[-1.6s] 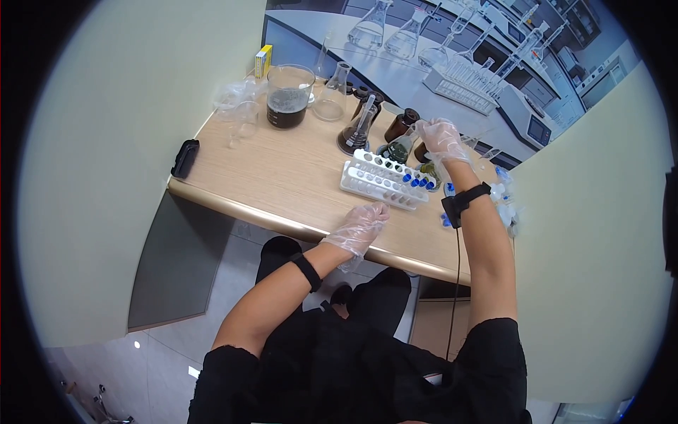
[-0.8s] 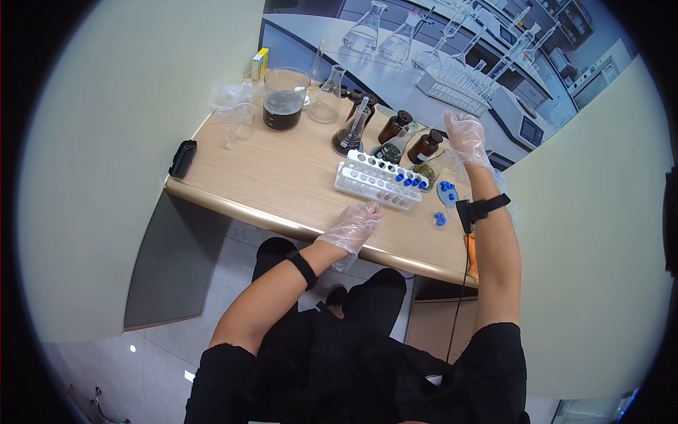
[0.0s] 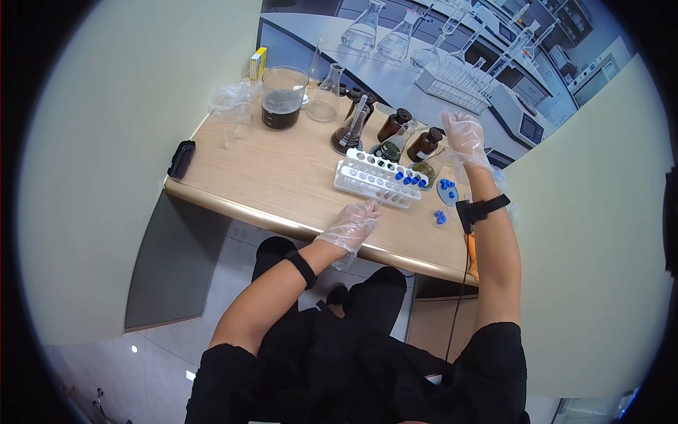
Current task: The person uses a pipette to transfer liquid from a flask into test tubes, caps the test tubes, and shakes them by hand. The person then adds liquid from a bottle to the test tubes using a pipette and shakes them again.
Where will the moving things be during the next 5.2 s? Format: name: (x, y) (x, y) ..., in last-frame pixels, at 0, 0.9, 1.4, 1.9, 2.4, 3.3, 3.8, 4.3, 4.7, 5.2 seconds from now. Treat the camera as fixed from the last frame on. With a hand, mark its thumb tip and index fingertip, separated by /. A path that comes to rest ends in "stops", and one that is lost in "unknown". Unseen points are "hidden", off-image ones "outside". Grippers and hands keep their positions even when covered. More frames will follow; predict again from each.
clear plastic pipette: (429, 113) (429, 197) (421, 201) (421, 200) (421, 198) (439, 126) stops
right hand: (441, 115)/(453, 123) (454, 189)/(457, 195) (445, 194)/(450, 211) (446, 191)/(451, 215) (445, 187)/(450, 210) (446, 125)/(455, 135) (442, 128)/(449, 133) (443, 127)/(454, 139) stops

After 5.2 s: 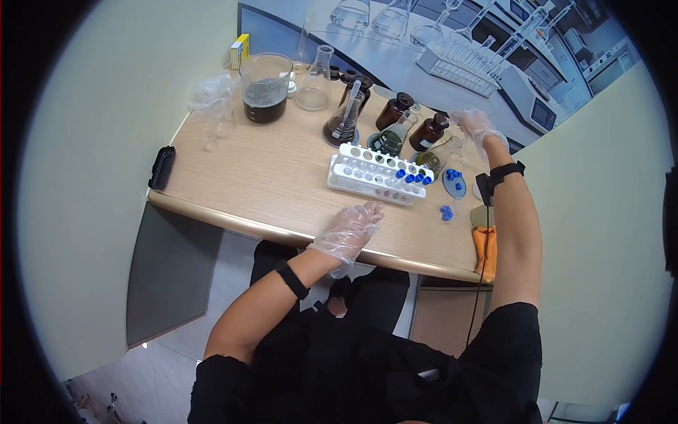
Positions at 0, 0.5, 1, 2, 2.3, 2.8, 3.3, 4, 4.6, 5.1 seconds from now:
clear plastic pipette: (443, 113) (475, 117) (462, 193) (428, 208) stops
right hand: (450, 115)/(461, 125) (493, 117)/(495, 118) (490, 195)/(489, 193) (457, 208)/(460, 222) (456, 209)/(458, 221) (458, 209)/(458, 217) (455, 207)/(462, 229) (457, 200)/(461, 225) (455, 204)/(460, 223) (456, 211)/(456, 221)

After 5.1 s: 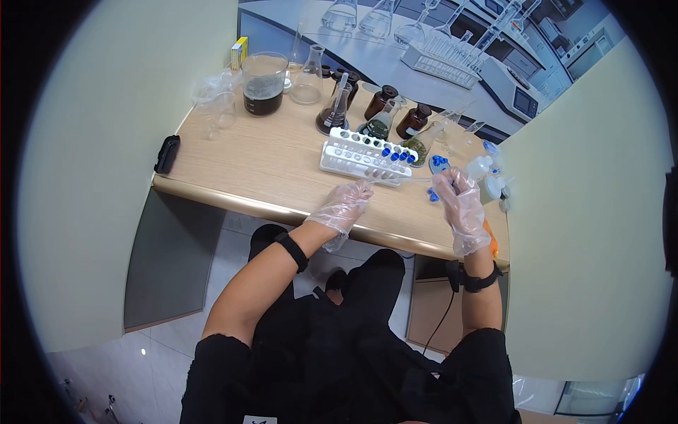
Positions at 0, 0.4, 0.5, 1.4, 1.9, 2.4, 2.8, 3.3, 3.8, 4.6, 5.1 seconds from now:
clear plastic pipette: (412, 178) (417, 173) (440, 155) (408, 67) (397, 87) (395, 87) (396, 88) (395, 87) (397, 88) (408, 88) (415, 89)
right hand: (436, 177)/(438, 188) (443, 168)/(442, 172) (462, 152)/(461, 154) (425, 57)/(432, 70) (402, 89)/(411, 93) (397, 88)/(402, 90) (400, 89)/(403, 91) (398, 86)/(403, 91) (400, 85)/(404, 91) (418, 82)/(422, 85) (428, 80)/(440, 87)

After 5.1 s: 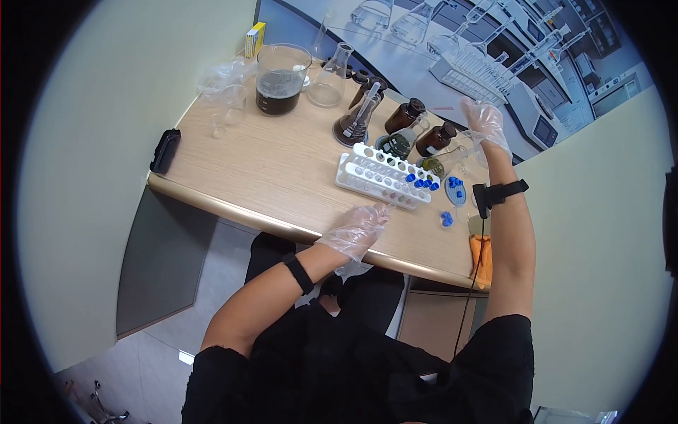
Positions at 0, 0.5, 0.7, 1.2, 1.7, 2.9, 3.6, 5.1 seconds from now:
clear plastic pipette: (445, 108) (447, 108) (447, 107) (446, 107) (453, 108) (445, 218) (437, 225) (437, 227)
right hand: (461, 102)/(471, 110) (464, 101)/(471, 112) (466, 101)/(472, 110) (466, 100)/(470, 110) (473, 111)/(474, 111) (477, 219)/(473, 213) (466, 230)/(463, 238) (465, 235)/(463, 240)

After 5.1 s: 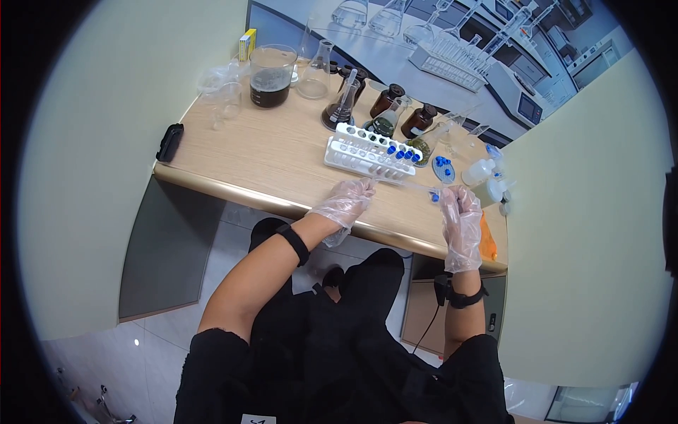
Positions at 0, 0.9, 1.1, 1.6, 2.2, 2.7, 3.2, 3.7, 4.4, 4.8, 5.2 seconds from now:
clear plastic pipette: (416, 187) (373, 61) (358, 68) (358, 70) (362, 68) (401, 63) (435, 170) (430, 191) (415, 191) stops
right hand: (444, 191)/(444, 199) (383, 47)/(396, 55) (361, 62)/(372, 66) (361, 67)/(368, 71) (366, 59)/(377, 63) (419, 64)/(427, 71) (461, 172)/(462, 174) (457, 193)/(456, 196) (445, 199)/(442, 204) (447, 196)/(450, 215) (446, 195)/(443, 215)

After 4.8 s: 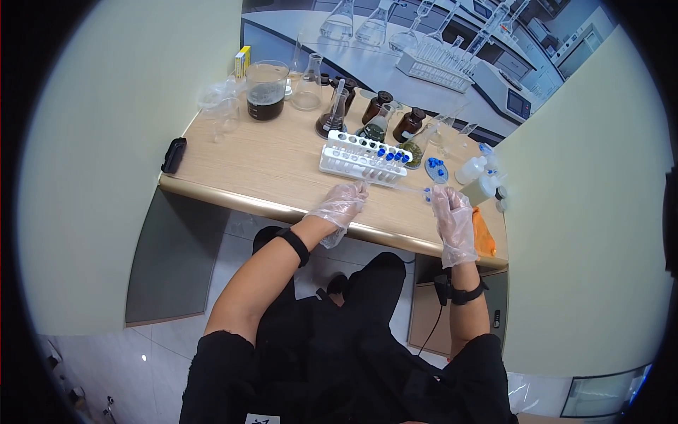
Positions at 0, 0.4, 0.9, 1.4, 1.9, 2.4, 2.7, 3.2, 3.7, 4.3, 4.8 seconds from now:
clear plastic pipette: (407, 188) (406, 189) (407, 190) (407, 189) (410, 191) (409, 189) (426, 134) (391, 107) hidden hidden hidden
right hand: (434, 190)/(440, 209) (433, 189)/(433, 209) (435, 190)/(430, 210) (436, 192)/(436, 208) (437, 190)/(438, 210) (436, 188)/(437, 205) (457, 145)/(455, 157) (412, 93)/(422, 102) (433, 195)/(433, 204) (444, 196)/(446, 194) (438, 192)/(437, 195)

